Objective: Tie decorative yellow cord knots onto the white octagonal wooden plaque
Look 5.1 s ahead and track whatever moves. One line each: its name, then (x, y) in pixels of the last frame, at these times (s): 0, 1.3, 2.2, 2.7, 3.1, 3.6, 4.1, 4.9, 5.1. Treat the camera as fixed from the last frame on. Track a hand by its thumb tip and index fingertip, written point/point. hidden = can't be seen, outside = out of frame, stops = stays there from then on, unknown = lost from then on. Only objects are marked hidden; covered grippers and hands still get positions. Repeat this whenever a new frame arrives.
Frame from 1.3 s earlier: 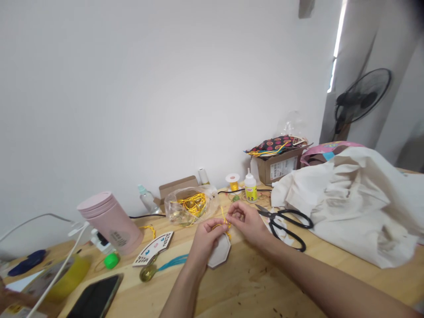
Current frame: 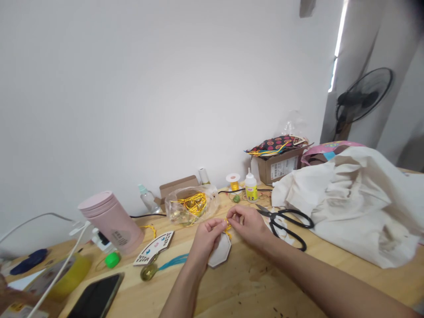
right hand: (232, 220)/(228, 220) (230, 219)/(228, 220) (230, 208)/(232, 212) (231, 209)/(232, 211) (234, 204)/(235, 206) (234, 205)/(235, 206) (235, 204)/(236, 204) (237, 203)/(239, 201) (237, 201)/(239, 199)

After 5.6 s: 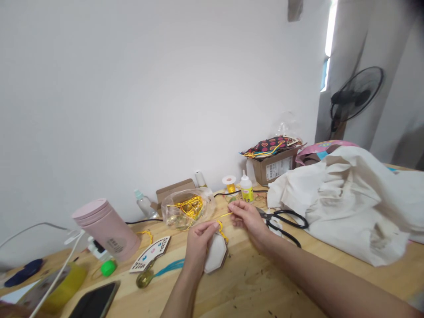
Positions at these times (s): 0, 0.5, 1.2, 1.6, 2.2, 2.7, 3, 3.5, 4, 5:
white octagonal wooden plaque: (215, 254) (215, 253) (216, 253) (214, 255) (212, 258) (210, 259) (210, 260) (210, 257) (211, 255) (208, 262)
yellow cord: (221, 223) (222, 226) (224, 226) (222, 225) (220, 229) (219, 231) (215, 231) (218, 234) (218, 228) (216, 235)
right hand: (229, 206)/(229, 210) (219, 223)/(217, 226) (222, 220)/(217, 222) (224, 217)/(222, 225) (222, 217)/(221, 224) (221, 219)/(221, 226) (219, 219)/(219, 229) (217, 221)/(215, 229) (225, 208)/(229, 217) (224, 212)/(224, 210)

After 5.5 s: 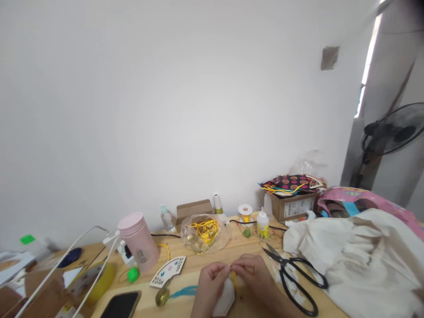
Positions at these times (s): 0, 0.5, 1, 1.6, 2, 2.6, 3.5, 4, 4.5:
white octagonal wooden plaque: (224, 298) (225, 283) (226, 297) (228, 299) (227, 298) (222, 297) (221, 298) (220, 296) (223, 294)
yellow cord: (233, 275) (240, 259) (230, 270) (233, 270) (229, 264) (231, 264) (227, 264) (227, 263) (230, 262)
left hand: (230, 266)/(232, 273) (221, 268)/(225, 270) (225, 260)/(230, 255) (231, 261)/(233, 254) (232, 262)/(232, 264) (236, 266)/(241, 263) (235, 264)/(232, 260) (230, 262)/(229, 252) (231, 260)/(227, 245)
right hand: (234, 267)/(230, 272) (242, 250)/(242, 258) (233, 265)/(232, 276) (233, 264)/(233, 277) (233, 264)/(234, 276) (235, 262)/(234, 270) (237, 262)/(237, 271) (235, 260)/(238, 271) (237, 257)/(239, 267)

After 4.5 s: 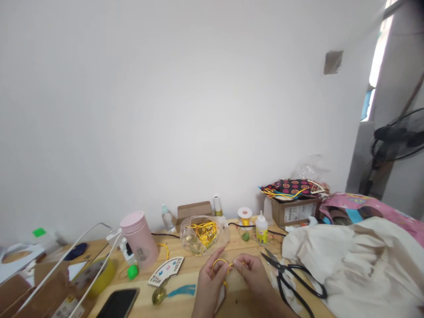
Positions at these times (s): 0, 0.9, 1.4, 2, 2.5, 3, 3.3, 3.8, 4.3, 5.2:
white octagonal wooden plaque: (217, 296) (218, 295) (221, 286) (223, 297) (222, 298) (224, 292) (224, 293) (224, 294) (223, 303) (223, 299)
yellow cord: (226, 264) (228, 266) (236, 266) (230, 271) (227, 266) (230, 263) (231, 263) (232, 268) (231, 274) (233, 269)
left hand: (227, 263)/(224, 247) (225, 264)/(225, 253) (225, 279)/(228, 281) (229, 266)/(226, 261) (228, 266)/(223, 254) (231, 266)/(226, 255) (232, 267)/(230, 264) (231, 267)/(229, 263) (233, 261)/(242, 272) (233, 263)/(236, 272)
right hand: (233, 260)/(235, 271) (234, 262)/(234, 277) (239, 256)/(243, 270) (232, 267)/(233, 279) (230, 273)/(227, 272) (232, 266)/(229, 266) (230, 267)/(228, 268) (232, 268)/(229, 269) (233, 266)/(231, 275) (234, 257)/(229, 264)

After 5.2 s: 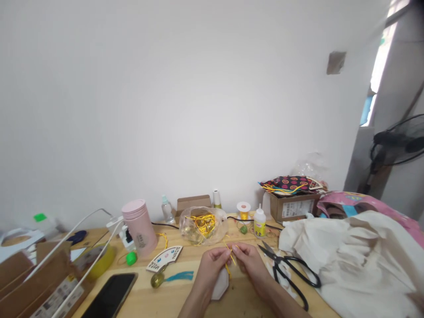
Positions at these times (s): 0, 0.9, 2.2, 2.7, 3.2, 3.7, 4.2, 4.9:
yellow cord: (231, 256) (230, 256) (232, 252) (227, 254) (224, 255) (222, 257) (232, 246) (213, 245)
left hand: (231, 250)/(233, 259) (233, 251)/(234, 260) (234, 253)/(237, 251) (231, 252)/(230, 249) (229, 250)/(228, 250) (229, 249)/(229, 248) (230, 251)/(234, 244) (214, 242)/(213, 238)
right hand: (232, 245)/(226, 252) (235, 243)/(232, 249) (238, 246)/(233, 249) (234, 248)/(230, 249) (234, 254)/(225, 251) (232, 252)/(223, 252) (237, 249)/(229, 245) (234, 260)/(226, 249)

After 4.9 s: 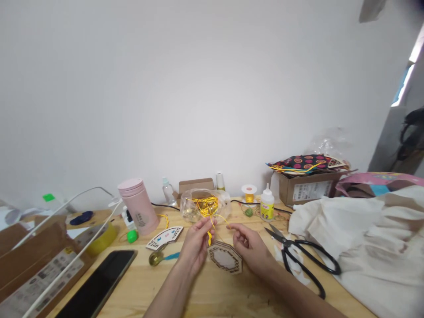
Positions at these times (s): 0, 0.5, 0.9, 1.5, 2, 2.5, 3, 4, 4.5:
white octagonal wooden plaque: (225, 257) (217, 285) (228, 289) (234, 291) (234, 290) stops
yellow cord: (213, 224) (207, 236) (220, 229) (221, 232) (223, 231) (222, 232) (235, 244) (227, 231) (228, 232)
left hand: (215, 221)/(213, 218) (213, 226)/(212, 226) (226, 234)/(225, 237) (231, 237)/(232, 234) (226, 231)/(229, 232) (224, 231)/(228, 232) (237, 238)/(238, 245) (227, 232)/(230, 233) (229, 233)/(232, 235)
right hand: (237, 241)/(228, 229) (233, 240)/(227, 241) (242, 226)/(239, 222) (236, 238)/(224, 233) (234, 237)/(225, 227) (240, 239)/(226, 232) (233, 230)/(232, 234) (237, 239)/(226, 235) (235, 239)/(228, 237)

